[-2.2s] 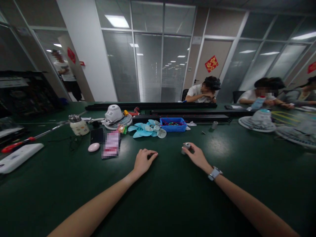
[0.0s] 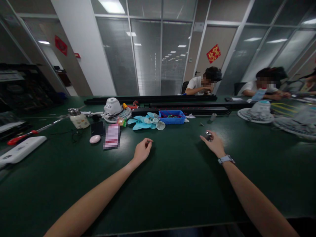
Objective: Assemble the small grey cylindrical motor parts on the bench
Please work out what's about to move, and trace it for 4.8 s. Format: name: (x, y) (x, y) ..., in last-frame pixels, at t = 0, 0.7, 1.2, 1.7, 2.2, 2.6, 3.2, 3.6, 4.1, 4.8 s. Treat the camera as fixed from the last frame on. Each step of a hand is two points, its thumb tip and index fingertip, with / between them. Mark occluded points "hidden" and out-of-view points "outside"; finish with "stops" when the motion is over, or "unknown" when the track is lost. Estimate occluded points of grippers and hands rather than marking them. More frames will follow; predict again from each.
small grey metal cylinder: (209, 136) (163, 151) (162, 151) (179, 142) (212, 137) (211, 138) (211, 138) (211, 138) (211, 138) (193, 138)
tiny dark screw: hidden hidden (155, 143) (158, 150) (157, 152) (157, 152) hidden hidden hidden hidden
left hand: (151, 142)/(152, 142) (163, 149)/(163, 146) (154, 143)/(154, 143) (156, 149)/(156, 148) (147, 147)/(153, 147) (147, 149)/(151, 151) (148, 149)/(151, 152) (148, 149)/(152, 152) (149, 149)/(152, 153) (150, 149)/(155, 151)
right hand: (203, 136)/(207, 131) (161, 155)/(159, 145) (160, 156)/(161, 144) (176, 145)/(178, 138) (208, 137)/(214, 134) (167, 155)/(163, 145) (179, 143)/(174, 141) (215, 132)/(215, 131) (213, 133)/(214, 132) (188, 139)/(195, 128)

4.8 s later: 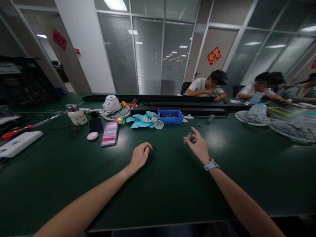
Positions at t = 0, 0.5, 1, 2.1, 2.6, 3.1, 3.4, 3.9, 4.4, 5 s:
small grey metal cylinder: (191, 138) (163, 154) (160, 154) hidden (204, 139) (204, 139) (204, 139) (204, 139) (206, 137) (167, 147)
tiny dark screw: hidden hidden (153, 144) (155, 152) hidden hidden hidden hidden hidden hidden
left hand: (148, 147)/(152, 149) (160, 153)/(163, 148) (152, 146)/(153, 144) (151, 145)/(151, 142) (148, 144)/(148, 142) (148, 145)/(149, 143) (148, 145)/(149, 143) (148, 145)/(148, 143) (148, 146)/(149, 143) (157, 151)/(158, 146)
right hand: (186, 139)/(193, 128) (160, 158)/(161, 141) (158, 161)/(159, 144) (192, 138)/(196, 130) (158, 158)/(152, 154) (196, 136)/(192, 132) (207, 133)/(205, 131) (207, 133)/(205, 130) (204, 134)/(204, 132) (167, 150)/(168, 141)

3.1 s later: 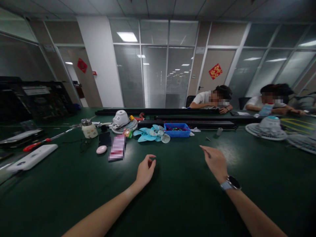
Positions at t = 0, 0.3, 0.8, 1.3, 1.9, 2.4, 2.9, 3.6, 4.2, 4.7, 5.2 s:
small grey metal cylinder: (214, 155) (214, 155) (214, 155) (216, 153) (175, 164) (168, 171) (168, 172) (213, 153) (216, 155) stops
left hand: (155, 160)/(155, 158) (155, 161)/(155, 158) (155, 161)/(155, 158) (155, 161)/(156, 158) (165, 168)/(166, 162) (167, 168)/(168, 167) (161, 168)/(161, 167) (154, 161)/(157, 159) stops
right hand: (205, 151)/(200, 147) (217, 149)/(214, 146) (217, 148)/(214, 145) (214, 149)/(214, 147) (175, 167)/(175, 156) (166, 178)/(165, 165) (166, 178)/(165, 163) (209, 153)/(213, 148) (165, 176)/(160, 171) (196, 152)/(193, 150) (214, 148)/(212, 146)

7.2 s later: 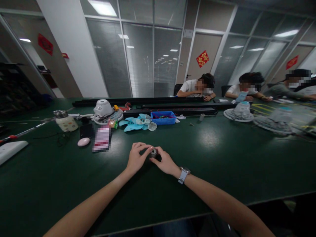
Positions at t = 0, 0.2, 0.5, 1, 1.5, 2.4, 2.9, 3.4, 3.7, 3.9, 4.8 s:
small grey metal cylinder: (154, 153) (153, 154) (155, 153) (195, 137) (194, 138) (194, 138) (194, 138) (194, 138) (195, 137) (181, 138) (153, 156)
left hand: (150, 148)/(152, 146) (147, 150)/(148, 150) (149, 155)/(150, 154) (147, 152)/(148, 151) (142, 147)/(142, 144) (142, 147)/(141, 145) (142, 148)/(141, 145) (142, 148)/(142, 145) (142, 148)/(142, 145) (145, 148)/(144, 145) (148, 149)/(150, 149)
right hand: (151, 159)/(151, 151) (151, 160)/(151, 151) (152, 159)/(153, 151) (191, 137)/(194, 134) (160, 151)/(158, 140) (192, 131)/(190, 127) (197, 132)/(194, 129) (195, 133)/(196, 131) (191, 137)/(195, 135) (177, 140)/(179, 135) (152, 163)/(153, 156)

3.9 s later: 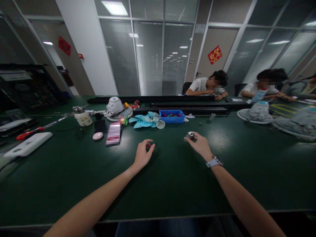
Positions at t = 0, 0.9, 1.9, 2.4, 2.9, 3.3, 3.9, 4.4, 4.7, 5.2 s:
small grey metal cylinder: (191, 137) (162, 153) (209, 136) (208, 137) (208, 137) (208, 137) (208, 137) (209, 137) (209, 136) (163, 148)
tiny dark screw: hidden (159, 145) (156, 151) (156, 151) hidden hidden hidden hidden hidden hidden
left hand: (154, 145)/(153, 141) (158, 146)/(159, 146) (150, 144)/(152, 144) (149, 143)/(149, 142) (149, 143)/(149, 142) (149, 144)/(149, 142) (149, 144)/(149, 142) (149, 144)/(149, 142) (149, 144)/(149, 142) (158, 147)/(158, 145)
right hand: (186, 139)/(188, 134) (161, 160)/(162, 153) (205, 135)/(212, 135) (179, 141)/(180, 134) (159, 155)/(155, 149) (189, 135)/(186, 130) (207, 135)/(209, 132) (208, 135)/(211, 129) (206, 135)/(213, 128) (162, 152)/(164, 136)

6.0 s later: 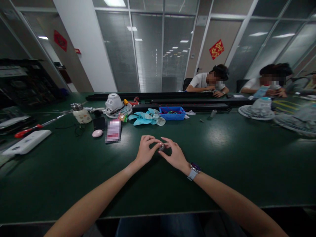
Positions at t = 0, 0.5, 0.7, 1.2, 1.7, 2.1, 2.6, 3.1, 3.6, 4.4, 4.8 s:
small grey metal cylinder: (161, 147) (161, 148) (164, 147) (213, 131) (210, 132) (210, 132) (210, 132) (210, 132) (210, 132) (194, 134) (163, 152)
left hand: (160, 143)/(161, 142) (155, 146)/(156, 145) (153, 142)/(154, 142) (148, 139)/(151, 140) (148, 139)/(150, 140) (148, 139)/(150, 140) (148, 139)/(150, 140) (148, 139)/(151, 140) (148, 139)/(151, 140) (149, 140)/(152, 140) (164, 150)/(164, 147)
right hand: (160, 153)/(161, 138) (160, 153)/(161, 138) (164, 150)/(166, 136) (210, 130)/(218, 123) (192, 133)/(195, 124) (156, 157)/(152, 150) (187, 135)/(183, 129) (212, 130)/(211, 126) (211, 131)/(211, 125) (190, 136)/(195, 127) (161, 158)/(161, 142)

